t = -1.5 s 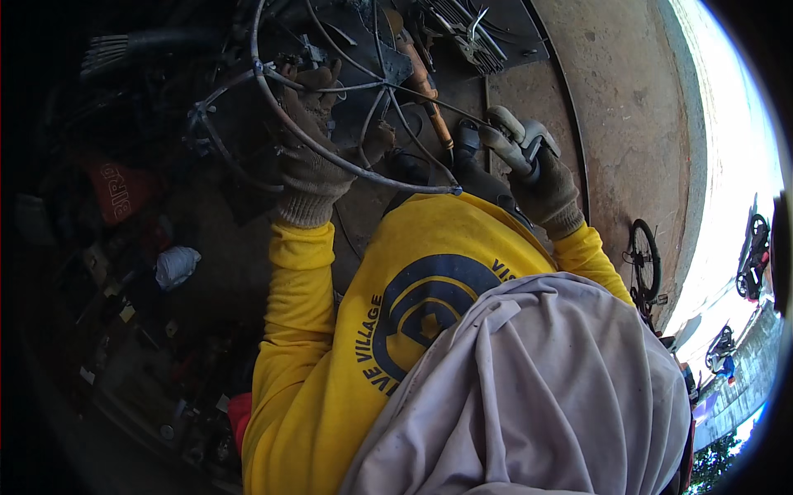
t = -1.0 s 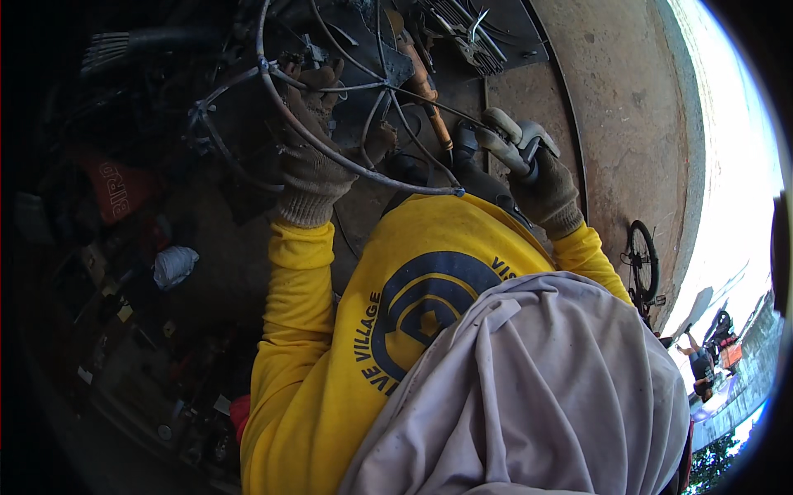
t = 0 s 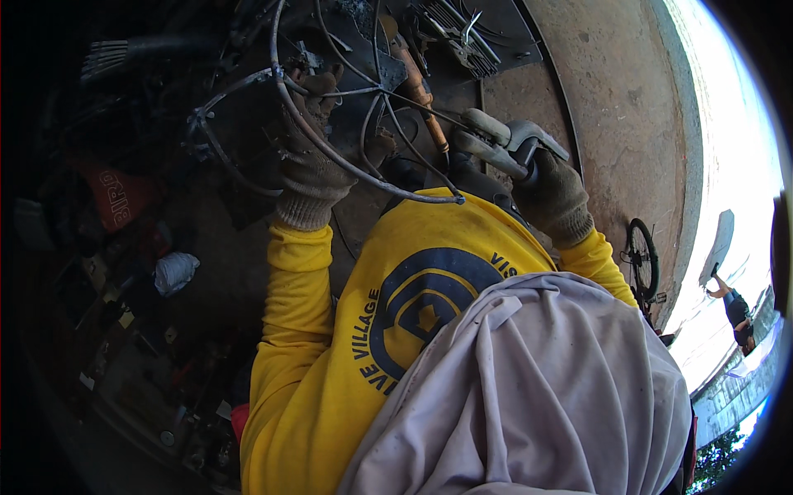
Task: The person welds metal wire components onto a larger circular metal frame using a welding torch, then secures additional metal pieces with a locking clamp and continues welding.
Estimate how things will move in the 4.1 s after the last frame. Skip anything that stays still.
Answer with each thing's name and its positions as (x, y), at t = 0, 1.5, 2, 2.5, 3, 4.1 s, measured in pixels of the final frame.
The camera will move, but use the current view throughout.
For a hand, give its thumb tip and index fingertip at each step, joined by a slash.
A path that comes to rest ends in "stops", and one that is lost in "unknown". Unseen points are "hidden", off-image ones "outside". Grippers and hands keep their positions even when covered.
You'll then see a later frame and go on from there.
welding electrode holder: (498, 145) (499, 144) (521, 131) (509, 138) (507, 139) (516, 133)
left hand: (395, 145)/(314, 75) (403, 145)/(344, 77) (392, 138)/(327, 76) (390, 142)/(314, 83) (381, 152)/(294, 98) (387, 151)/(305, 87)

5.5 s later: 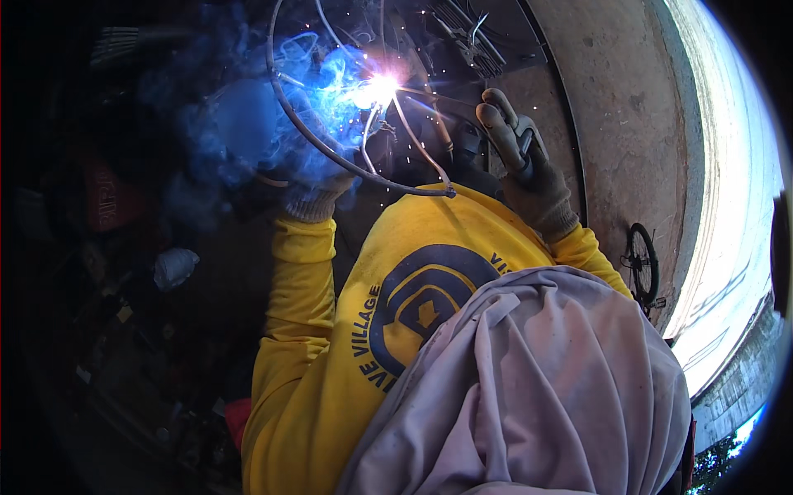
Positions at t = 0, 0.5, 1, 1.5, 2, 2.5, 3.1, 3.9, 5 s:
round spoked wire frame: (364, 92) (351, 89) (335, 85) (334, 84) (330, 84) (331, 85) (335, 83) (354, 69) (369, 64)
welding electrode holder: (507, 134) (540, 109) (586, 55) (542, 100) (511, 121) (508, 119) (535, 100) hidden hidden
left hand: (362, 146)/(342, 139) (359, 135)/(297, 83) (369, 132)/(297, 68) (373, 130)/(296, 69) (372, 129)/(293, 71) (379, 135)/(294, 71) (372, 133)/(338, 73) (379, 125)/(296, 83) (383, 121)/(301, 74)
right hand: (509, 176)/(514, 136) (522, 155)/(529, 132) (549, 96)/(560, 80) (525, 146)/(536, 122) (503, 169)/(518, 137) (501, 167)/(516, 136) (513, 148)/(530, 126) unknown

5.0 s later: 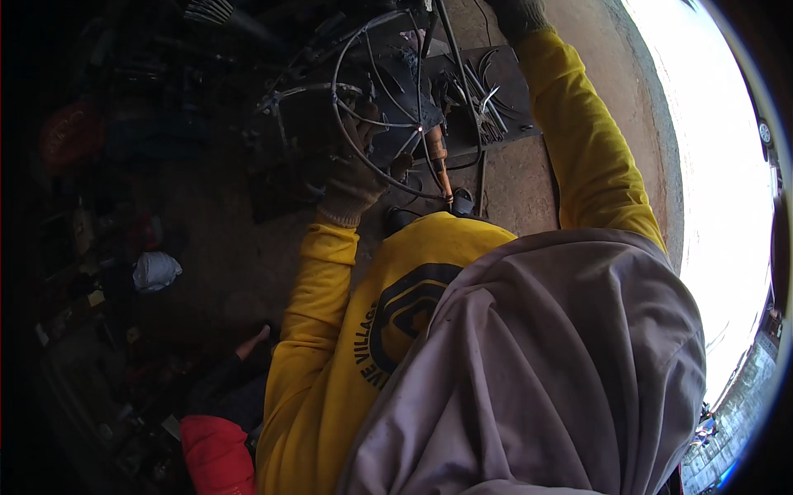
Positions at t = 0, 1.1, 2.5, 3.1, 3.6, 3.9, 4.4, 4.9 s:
round spoked wire frame: (396, 114) (479, 135) (503, 387) (503, 387) hidden hidden hidden hidden
left hand: (406, 158)/(355, 103) (480, 207)/(473, 117) (500, 330)/(517, 314) (437, 267)/(446, 245) (386, 272)/(384, 246) (354, 274)/(349, 256) (324, 274)/(322, 266) (390, 253)/(380, 243)
right hand: outside (451, 269)/(455, 258) (448, 374)/(442, 376) (471, 351)/(467, 348) (484, 339)/(482, 337) (495, 313)/(494, 313) (484, 289)/(488, 288) (535, 286)/(534, 286)

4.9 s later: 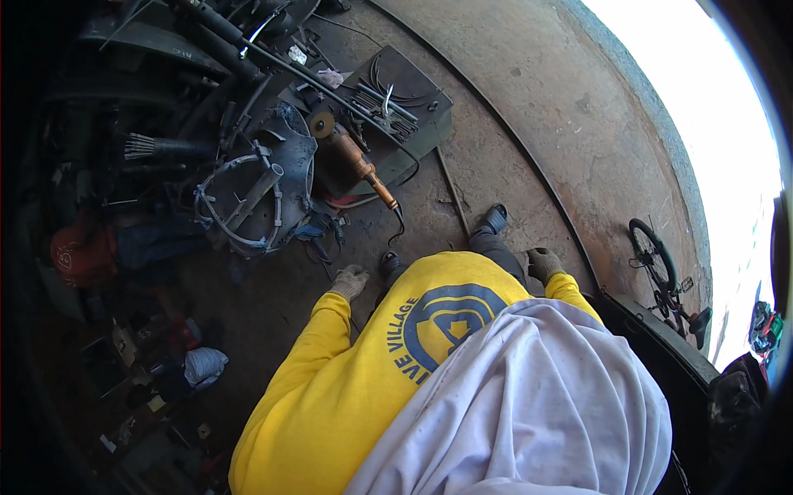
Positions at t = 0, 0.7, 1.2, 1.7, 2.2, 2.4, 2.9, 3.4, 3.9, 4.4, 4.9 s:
left hand: (368, 273)/(361, 268) (437, 216)/(426, 217) (456, 72)/(450, 79) (495, 90)/(493, 96) (408, 25)/(408, 30) outside/(354, 8) (355, 17)/(355, 23) (309, 6)/(309, 11) (264, 23)/(263, 26) (255, 22)/(252, 25) (224, 23)/(225, 26)
right hand: (529, 249)/(530, 251) (579, 166)/(579, 170) (602, 88)/(604, 95) outside outside outside outside outside outside outside outside

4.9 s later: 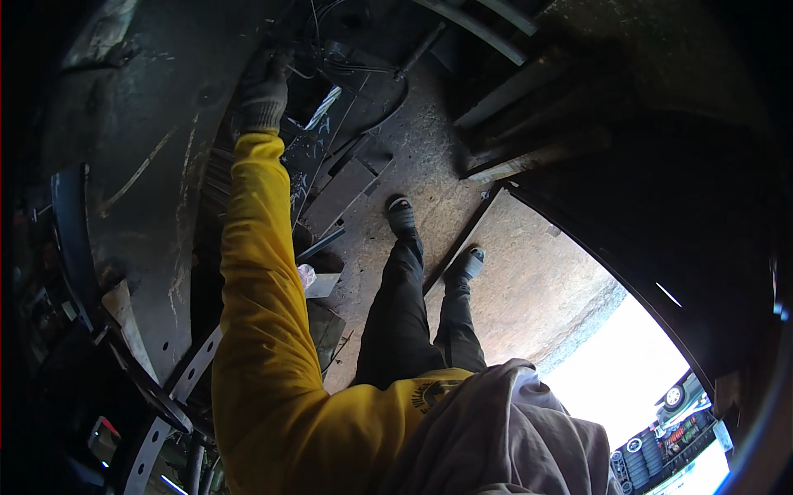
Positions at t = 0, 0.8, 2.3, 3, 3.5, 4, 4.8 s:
curved metal rod: (297, 72) (426, 263) (252, 413) (235, 420) (236, 432) (245, 436) (242, 427)
left hand: (279, 54)/(280, 52) (391, 233)/(391, 225) (186, 441)/(181, 416) (177, 430)/(166, 405) (177, 433)/(170, 411) (183, 432)/(179, 412) (179, 429)/(174, 406)
right hand: (510, 362)/(512, 359) (525, 337)/(522, 333) (214, 333)/(199, 322) (160, 359)/(175, 349) (174, 353)/(181, 338) (182, 350)/(193, 341) (183, 348)/(187, 335)

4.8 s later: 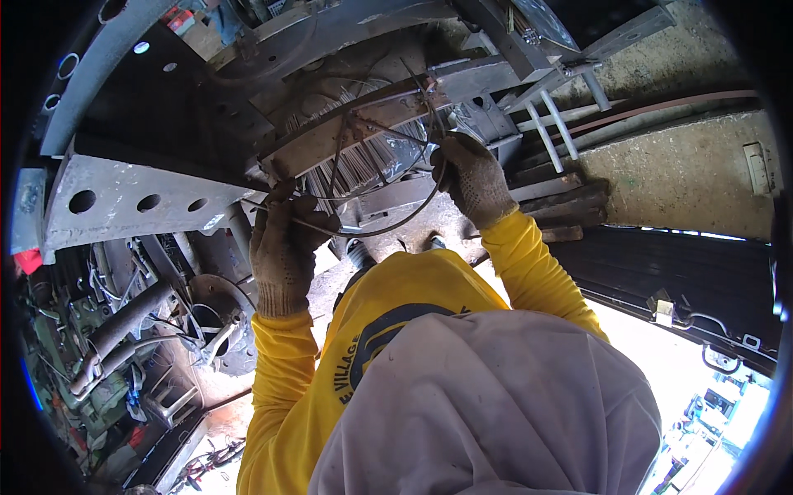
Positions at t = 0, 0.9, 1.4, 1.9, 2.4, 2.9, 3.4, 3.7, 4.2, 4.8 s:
curved metal rod: (388, 229) (385, 227) (393, 216) (384, 201) (380, 196) (411, 226) (547, 223) (511, 232) (422, 230) (398, 230)
left hand: (275, 201)/(295, 181) (279, 204)/(294, 181) (255, 173)/(266, 173) (237, 139)/(246, 148) (237, 122)/(244, 133) (225, 147)/(256, 112) (354, 191)/(339, 157) (399, 239)/(398, 219) (334, 234)/(353, 225) (286, 212)/(305, 207)
right hand: (448, 143)/(433, 144) (446, 139)/(430, 140) (448, 136)/(402, 137) (441, 143)/(406, 136) (436, 142)/(406, 137) (417, 217)/(412, 192) (533, 241)/(512, 215) (535, 232)/(502, 219) (459, 181)/(438, 179) (443, 165)/(418, 172)

